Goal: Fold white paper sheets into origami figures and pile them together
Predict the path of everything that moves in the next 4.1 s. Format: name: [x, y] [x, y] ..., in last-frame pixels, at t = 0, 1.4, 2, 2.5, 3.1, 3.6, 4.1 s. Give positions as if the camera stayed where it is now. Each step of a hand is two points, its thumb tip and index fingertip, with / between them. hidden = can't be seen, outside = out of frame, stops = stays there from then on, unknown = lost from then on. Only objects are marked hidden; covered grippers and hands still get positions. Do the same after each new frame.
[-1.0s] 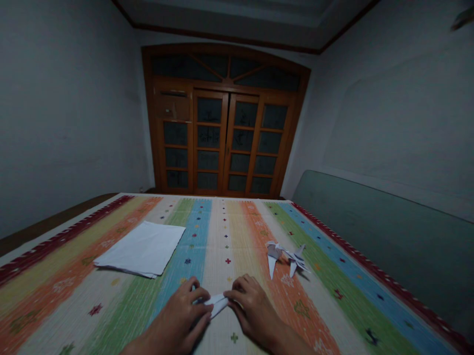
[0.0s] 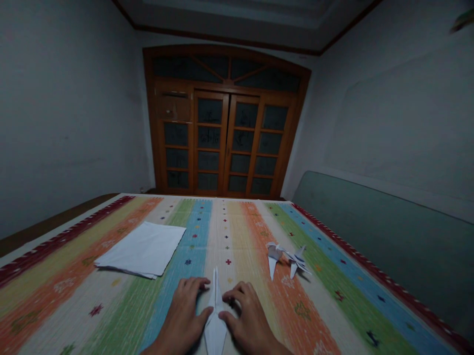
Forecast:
white origami crane: [216, 316] [217, 306] [221, 306] [221, 302] stops
left hand: [206, 309]/[211, 290] [219, 299]/[216, 287] [222, 298]/[217, 299] [219, 300]/[217, 297] [223, 297]/[216, 308] [224, 300]/[222, 311] [221, 312]/[224, 297]
right hand: [225, 316]/[222, 302] [217, 300]/[226, 287] [220, 298]/[231, 303] [219, 300]/[226, 304] [221, 306]/[222, 302] [221, 302]/[234, 278] [221, 309]/[219, 295]

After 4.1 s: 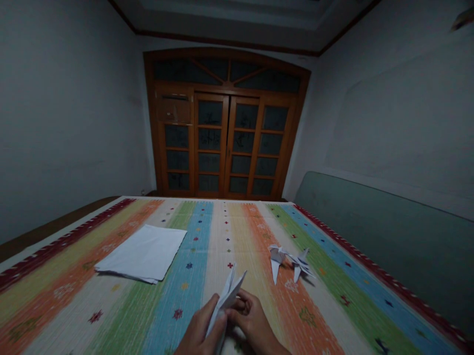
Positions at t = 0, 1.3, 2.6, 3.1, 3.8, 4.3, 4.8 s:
white origami crane: [223, 307] [223, 314] [222, 297] [222, 301] [224, 297] [221, 301] [222, 304]
left hand: [224, 317]/[226, 302] [225, 302]/[223, 313] [220, 318]/[221, 325] [212, 315]/[217, 287] [227, 314]/[221, 283] [216, 314]/[218, 291] [214, 322]/[221, 296]
right hand: [224, 315]/[222, 300] [223, 305]/[223, 306] [228, 319]/[226, 325] [230, 315]/[226, 294] [228, 312]/[226, 301] [235, 307]/[231, 299] [232, 313]/[227, 320]

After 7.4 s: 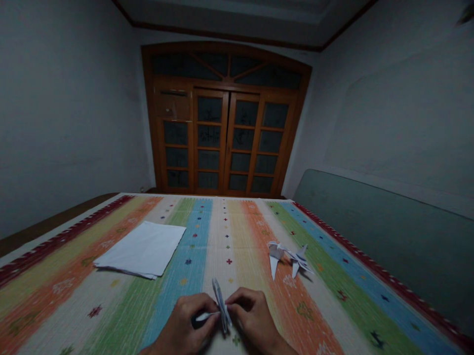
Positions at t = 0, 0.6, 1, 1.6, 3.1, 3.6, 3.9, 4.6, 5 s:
left hand: [217, 314]/[218, 325] [213, 311]/[214, 322] [216, 305]/[219, 305] [224, 310]/[217, 318] [222, 309]/[217, 303] [225, 304]/[217, 301] [223, 308]/[219, 302] [222, 307]/[222, 301] [223, 309]/[225, 303]
right hand: [228, 308]/[224, 311] [226, 311]/[221, 310] [229, 304]/[224, 308] [229, 300]/[226, 309] [246, 300]/[237, 296] [237, 297]/[232, 296] [233, 295]/[232, 300] [235, 292]/[235, 294] [234, 296]/[233, 298]

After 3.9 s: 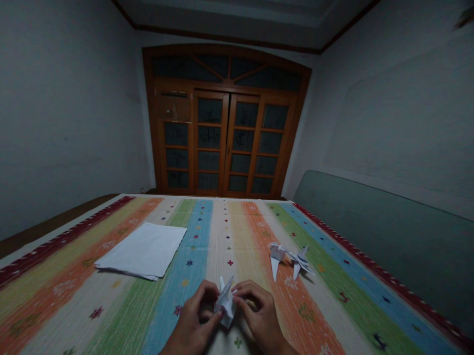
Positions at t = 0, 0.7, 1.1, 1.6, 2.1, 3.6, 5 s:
white origami crane: [226, 303] [228, 312] [228, 313] [227, 310] [232, 316] [270, 257] [269, 256]
white paper sheet: [144, 248] [144, 248] [144, 248] [144, 248] [144, 248] [142, 247] [203, 297]
left hand: [224, 310]/[220, 303] [223, 309]/[223, 302] [224, 311]/[226, 305] [226, 311]/[228, 306] [226, 315]/[229, 308] [165, 269]/[166, 265] [223, 312]/[228, 318]
right hand: [234, 297]/[234, 301] [236, 293]/[236, 296] [235, 297]/[235, 299] [231, 297]/[233, 292] [235, 298]/[238, 298] [275, 258]/[270, 249] [244, 323]/[224, 303]

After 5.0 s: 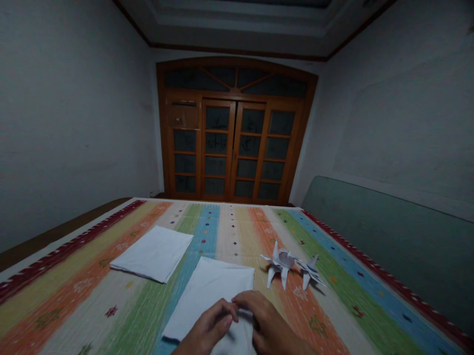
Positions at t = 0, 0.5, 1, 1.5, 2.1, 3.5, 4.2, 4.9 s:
white paper sheet: [213, 301] [224, 306] [223, 306] [224, 287] [228, 290] [227, 291] [232, 296] [230, 302]
left hand: [232, 318]/[236, 325] [224, 346]/[231, 299] [206, 305]/[214, 279] [190, 316]/[206, 297] [201, 293]/[192, 304] [201, 312]/[211, 292] [218, 306]/[214, 314] [215, 299]/[218, 297]
right hand: [252, 332]/[232, 310] [249, 341]/[238, 310] [249, 352]/[234, 306] [255, 301]/[244, 296] [256, 294]/[251, 274] [244, 315]/[240, 288] [241, 336]/[233, 325] [235, 337]/[226, 332]

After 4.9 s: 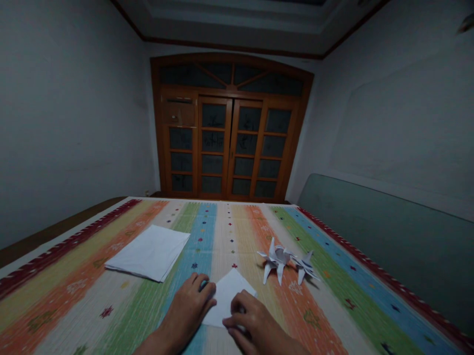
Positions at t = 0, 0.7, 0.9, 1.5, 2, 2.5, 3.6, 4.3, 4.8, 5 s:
white paper sheet: [227, 299] [227, 302] [227, 303] [228, 313] [226, 300] [231, 300] [223, 315] [221, 319] stops
left hand: [212, 296]/[215, 295] [213, 312]/[223, 311] [209, 305]/[218, 308] [214, 335]/[220, 311] [207, 325]/[220, 318] [214, 309]/[225, 308] [210, 306]/[222, 293] [218, 337]/[226, 291] [217, 330]/[229, 303] [218, 341]/[230, 305]
right hand: [232, 333]/[223, 329] [241, 304]/[236, 292] [240, 314]/[235, 296] [240, 315]/[235, 313] [241, 323]/[233, 316] [245, 303]/[238, 301] [246, 312]/[233, 298] [230, 346]/[220, 301] [235, 333]/[222, 313] [234, 329]/[221, 317]

